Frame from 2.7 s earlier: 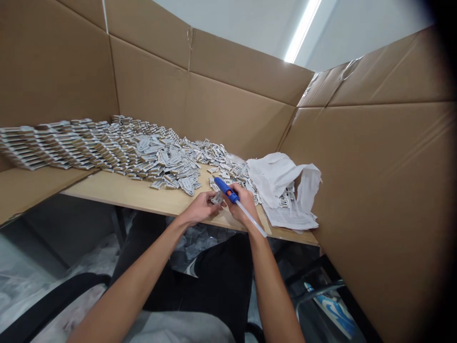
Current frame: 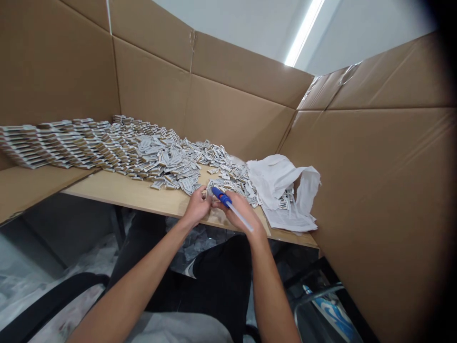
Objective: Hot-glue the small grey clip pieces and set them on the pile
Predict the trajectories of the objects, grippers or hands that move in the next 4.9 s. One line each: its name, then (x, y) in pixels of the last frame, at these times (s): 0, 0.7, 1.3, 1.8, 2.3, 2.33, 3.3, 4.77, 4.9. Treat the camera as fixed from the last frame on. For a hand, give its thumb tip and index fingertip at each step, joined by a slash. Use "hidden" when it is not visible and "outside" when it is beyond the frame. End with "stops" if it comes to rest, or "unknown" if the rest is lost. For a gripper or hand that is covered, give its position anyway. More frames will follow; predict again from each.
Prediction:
blue hot glue gun: (221, 196) (240, 194) (233, 197) (232, 197) (228, 199) (227, 198) (248, 190) (246, 184) (256, 181)
bunch of small grey clips: (209, 191) (212, 198) (213, 200) (212, 200) (212, 201) (213, 201) (188, 164) hidden hidden
left hand: (218, 194)/(215, 189) (215, 191)/(211, 194) (215, 194)/(214, 195) (214, 195)/(213, 197) (215, 193)/(211, 197) (214, 193)/(211, 197) (192, 172)/(194, 170) (212, 180)/(211, 182) (210, 179)/(210, 177)
right hand: (217, 203)/(218, 202) (233, 198)/(237, 201) (226, 203)/(234, 207) (224, 206)/(232, 208) (220, 205)/(226, 207) (220, 205)/(225, 207) (240, 192)/(248, 198) (243, 195)/(244, 193) (248, 192)/(249, 189)

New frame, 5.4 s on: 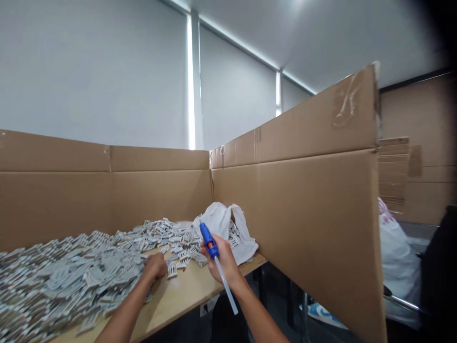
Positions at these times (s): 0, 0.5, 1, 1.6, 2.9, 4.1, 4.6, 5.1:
blue hot glue gun: (208, 240) (193, 257) (196, 257) (193, 260) (188, 266) (191, 267) (188, 273) (188, 274)
bunch of small grey clips: (171, 270) (176, 272) (183, 278) (183, 276) (179, 278) (174, 276) stops
left hand: (164, 270)/(165, 263) (181, 271)/(173, 273) (193, 284)/(188, 274) (192, 280)/(190, 274) (189, 284)/(187, 277) (177, 270)/(175, 274) unknown
right hand: (203, 253)/(201, 249) (189, 265)/(191, 267) (189, 265)/(191, 268) (190, 267)/(190, 268) (184, 272)/(186, 274) (185, 276)/(188, 277) (184, 281)/(185, 281) (188, 280)/(187, 280)

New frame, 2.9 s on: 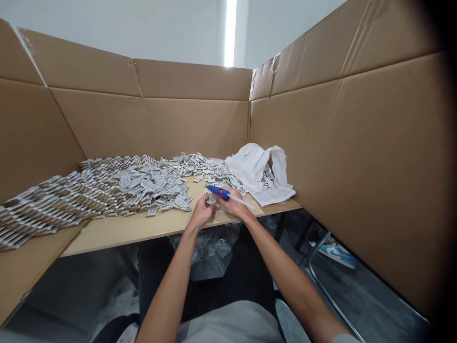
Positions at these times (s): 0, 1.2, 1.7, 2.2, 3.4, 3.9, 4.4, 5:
left hand: (219, 205)/(218, 200) (209, 193)/(207, 196) unknown

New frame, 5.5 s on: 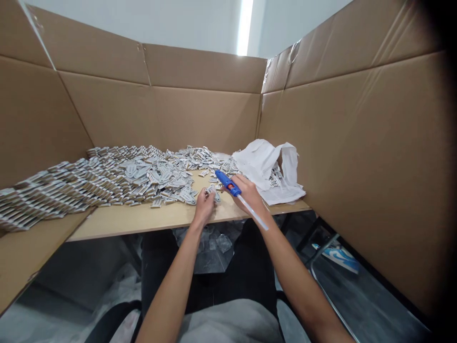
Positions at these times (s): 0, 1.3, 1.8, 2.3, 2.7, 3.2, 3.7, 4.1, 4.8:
blue hot glue gun: (228, 184) hidden (238, 184) (214, 196) (235, 184) (240, 180) (226, 186) (225, 186) (226, 193)
bunch of small grey clips: hidden (214, 188) (217, 188) (201, 187) (216, 192) (218, 192) (218, 196) (215, 192) (209, 192)
left hand: (215, 191)/(214, 193) (214, 189)/(210, 193) (215, 193)/(211, 191) (202, 187)/(200, 187) (219, 195)/(217, 193) (224, 200)/(218, 191) (225, 201)/(219, 192) (220, 195)/(214, 192) (218, 195)/(209, 191)

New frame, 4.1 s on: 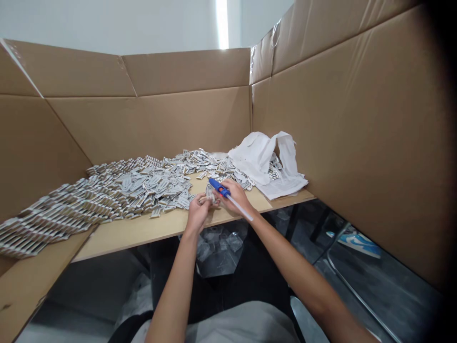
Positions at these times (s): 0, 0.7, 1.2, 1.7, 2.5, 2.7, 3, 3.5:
right hand: (216, 193)/(218, 194) (215, 202)/(223, 204) (217, 201)/(223, 203) (217, 201)/(223, 203) (218, 192)/(224, 191) (218, 200)/(226, 199) stops

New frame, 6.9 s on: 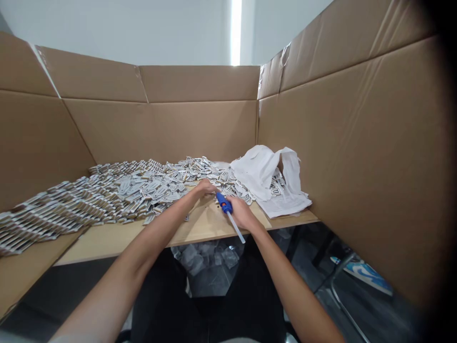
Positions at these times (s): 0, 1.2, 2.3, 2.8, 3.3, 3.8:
blue hot glue gun: (224, 202) (225, 198) (233, 191) (230, 191) (224, 196) (220, 199)
left hand: (219, 193)/(213, 191) (218, 204)/(218, 203) (217, 206)/(205, 206) (223, 212)/(217, 205) (223, 214)/(222, 209) (223, 210)/(219, 214)
right hand: (228, 212)/(224, 209) (221, 204)/(222, 204) (228, 198)/(229, 199) (223, 200)/(226, 200) (223, 206)/(226, 204) (222, 211)/(223, 207)

